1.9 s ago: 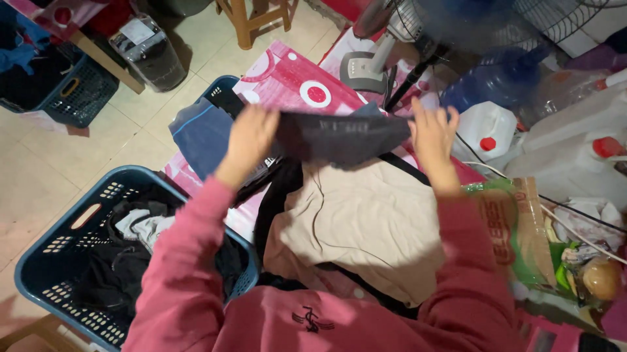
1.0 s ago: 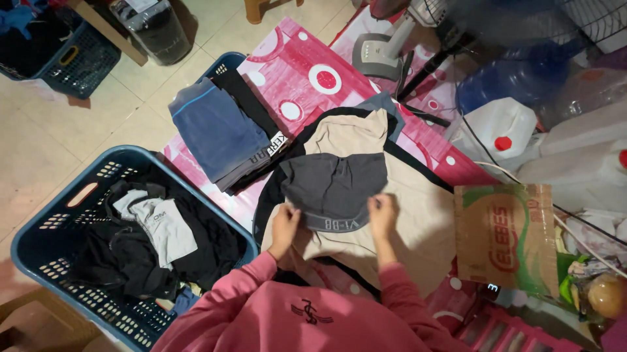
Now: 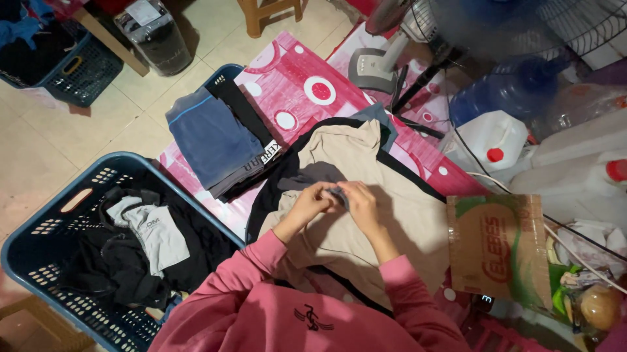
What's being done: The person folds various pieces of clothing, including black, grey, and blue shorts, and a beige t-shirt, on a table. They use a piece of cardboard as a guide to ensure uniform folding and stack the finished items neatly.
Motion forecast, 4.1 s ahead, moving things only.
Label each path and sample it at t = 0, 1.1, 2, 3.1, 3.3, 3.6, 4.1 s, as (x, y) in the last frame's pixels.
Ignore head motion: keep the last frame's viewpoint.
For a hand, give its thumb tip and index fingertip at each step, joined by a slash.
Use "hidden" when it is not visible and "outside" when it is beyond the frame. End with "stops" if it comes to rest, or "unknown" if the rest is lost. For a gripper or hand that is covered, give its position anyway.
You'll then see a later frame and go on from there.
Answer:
dark grey boxer shorts: (318, 184) (340, 198) (314, 150) (236, 163) (237, 163) (238, 161) (221, 153)
left hand: (332, 203)/(338, 187) (345, 192)/(346, 184) (272, 189)/(270, 177) (203, 154)/(193, 148) (203, 136)/(203, 136) (215, 128)/(219, 129) (183, 142)/(188, 145)
right hand: (346, 191)/(340, 182) (358, 185)/(361, 180) (358, 117)/(357, 111) (280, 165)/(286, 163) (267, 186)/(269, 184) (267, 186)/(267, 185) (262, 162)/(267, 158)

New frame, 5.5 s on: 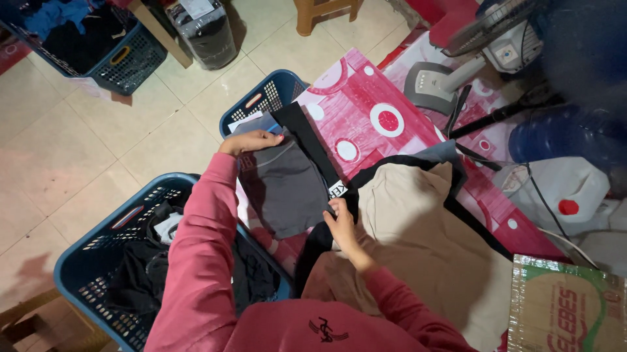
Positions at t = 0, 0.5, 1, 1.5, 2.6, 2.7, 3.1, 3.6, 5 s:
dark grey boxer shorts: (282, 186) (282, 186) (285, 185) (294, 186) (291, 188) (290, 188) (291, 185) (295, 182) (291, 156)
left hand: (281, 139)/(267, 147) (286, 135)/(274, 142) (276, 146)/(295, 127) (298, 136)/(301, 134) (300, 149)/(302, 148) (298, 147)/(301, 144) (297, 138)/(301, 136) (299, 137)/(296, 127) (276, 113)/(272, 111)
right hand: (324, 211)/(331, 201) (324, 211)/(330, 203) (325, 211)/(330, 204) (327, 209)/(333, 206) (309, 174)/(318, 166) (310, 178)/(318, 173) (322, 186)/(329, 188) (324, 196)/(329, 200) (327, 180)/(329, 177)

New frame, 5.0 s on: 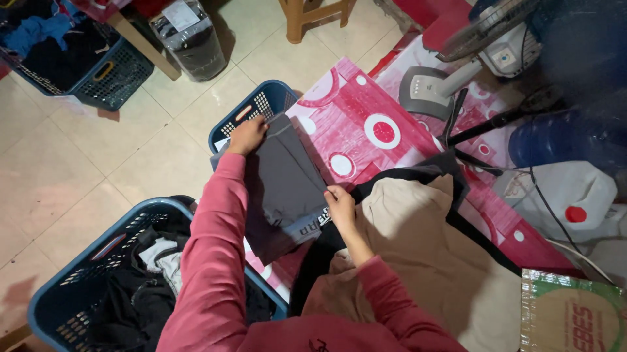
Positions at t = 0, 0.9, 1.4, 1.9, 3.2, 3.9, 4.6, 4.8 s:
dark grey boxer shorts: (285, 171) (286, 172) (282, 174) (284, 174) (281, 199) stops
beige t-shirt: (416, 259) (416, 259) (416, 259) (416, 259) (416, 259) (423, 293) (429, 297) (424, 328)
left hand: (268, 125)/(264, 124) (256, 129)/(250, 130) (237, 143)/(224, 130) (244, 142)/(233, 133) (213, 130)/(212, 121) (349, 278)/(345, 262) (330, 277)/(327, 265) (330, 281)/(323, 278)
right hand: (324, 192)/(325, 188) (289, 111)/(292, 103) (280, 113)/(281, 112) (291, 126)/(291, 115) outside (440, 315)/(449, 307) outside outside

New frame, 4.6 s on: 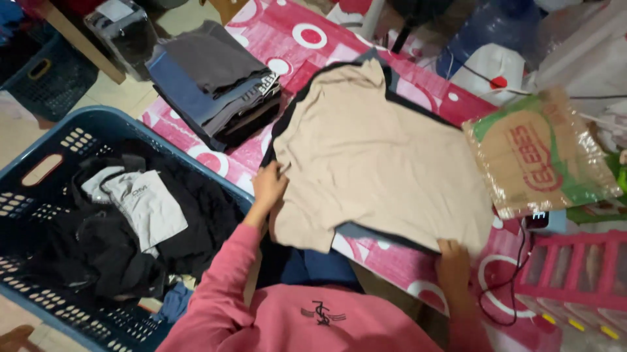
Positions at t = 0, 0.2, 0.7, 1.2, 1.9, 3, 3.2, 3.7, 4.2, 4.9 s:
beige t-shirt: (377, 168) (368, 169) (350, 159) (353, 142) (372, 161) (372, 161) (372, 161) (372, 161) (372, 161) (379, 164)
printed cardboard sheet: (539, 154) (539, 154) (539, 154) (539, 154) (525, 162) (326, 152) (325, 151) (329, 153) (324, 152) (319, 149)
left hand: (284, 176)/(280, 165) (282, 170)/(277, 174) (277, 179)/(269, 182) (313, 166)/(312, 153) (346, 232)/(357, 206) (263, 155)/(261, 151) (255, 149)/(262, 150) (268, 156)/(259, 148) (263, 155)/(259, 146) (261, 185)/(247, 184)
right hand: (441, 256)/(438, 239) (423, 251)/(427, 229) (321, 92)/(319, 87) (311, 106)/(311, 85) (529, 214)/(555, 220) (367, 172)/(376, 160) (366, 174)/(377, 161) (369, 183)/(379, 171) (365, 184)/(375, 172) (355, 152)/(354, 142)

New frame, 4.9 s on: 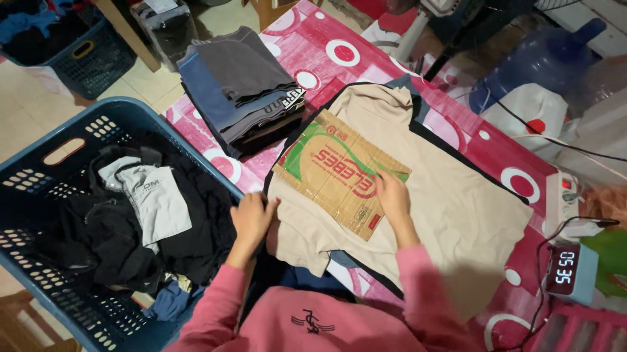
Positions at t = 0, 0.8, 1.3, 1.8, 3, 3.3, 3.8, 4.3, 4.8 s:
beige t-shirt: (404, 202) (406, 199) (402, 195) (413, 196) (405, 190) (403, 187) (412, 195) (411, 193) (389, 182)
printed cardboard sheet: (341, 173) (350, 163) stops
left hand: (276, 200)/(263, 197) (263, 197)/(276, 197) (333, 185)/(333, 175) (342, 182)/(337, 152) (341, 178)/(335, 150) (341, 178)/(335, 150) (342, 179)/(336, 150) (343, 178)/(334, 147) (339, 174)/(342, 151)
right hand: (376, 178)/(376, 168) (344, 177)/(325, 149) (341, 155)/(344, 147) (379, 237)/(383, 219) (541, 281)/(545, 275) (512, 264)/(514, 256) (378, 208)/(384, 206) (349, 134)/(359, 130) (393, 105)/(405, 105)

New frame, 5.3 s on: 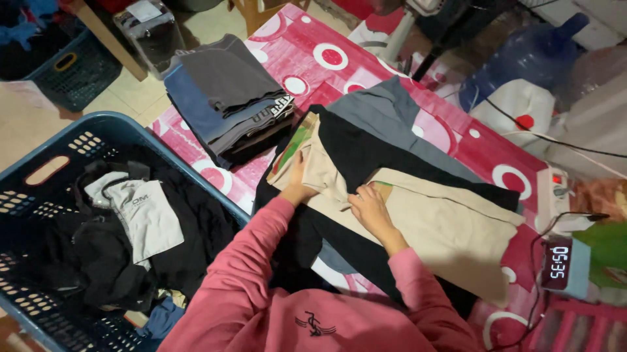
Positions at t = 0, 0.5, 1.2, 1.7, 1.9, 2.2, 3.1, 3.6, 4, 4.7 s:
beige t-shirt: (397, 205) (397, 202) (402, 202) (394, 197) (394, 192) (392, 192) (392, 201) (386, 200) (382, 191) (336, 184)
left hand: (332, 178)/(330, 156) (324, 173)/(326, 152) (316, 157)/(319, 149) (308, 178)/(296, 160) (304, 164)/(297, 162) (296, 166)/(290, 163) (376, 180)/(381, 173) (440, 279)/(454, 275) (465, 296)/(479, 278) (318, 208)/(303, 177)
right hand: (350, 207)/(350, 201) (421, 121)/(442, 109) (330, 217)/(326, 207) (354, 193)/(359, 190) (351, 185)/(353, 190) (361, 195)/(362, 192) (514, 254)/(514, 250) (495, 221)/(501, 211) (495, 222)/(502, 219) (315, 110)/(309, 106)

